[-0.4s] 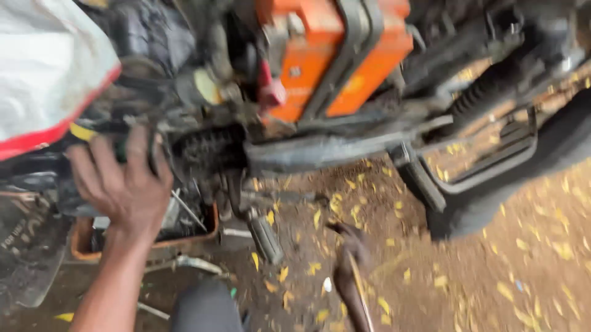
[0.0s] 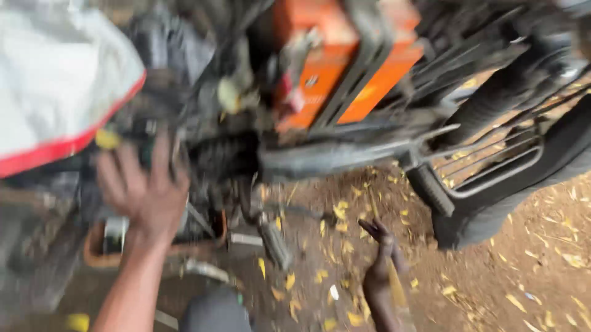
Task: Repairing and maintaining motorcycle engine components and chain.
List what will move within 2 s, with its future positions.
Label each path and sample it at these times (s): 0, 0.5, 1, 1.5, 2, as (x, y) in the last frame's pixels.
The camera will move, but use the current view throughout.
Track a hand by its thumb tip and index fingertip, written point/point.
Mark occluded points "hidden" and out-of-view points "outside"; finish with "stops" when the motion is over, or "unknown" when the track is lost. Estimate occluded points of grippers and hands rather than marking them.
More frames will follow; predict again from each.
thin yellow-handled paintbrush: (392, 272) (388, 224) (371, 216) (396, 234) (374, 264)
left hand: (164, 156)/(155, 132) (172, 132)/(164, 109) (161, 134)/(152, 114) (162, 132)/(153, 109) (171, 149)/(166, 123)
right hand: (364, 223)/(356, 221) (379, 204)/(357, 195) (356, 199)/(345, 200) (370, 208)/(357, 200) (352, 232)/(332, 226)

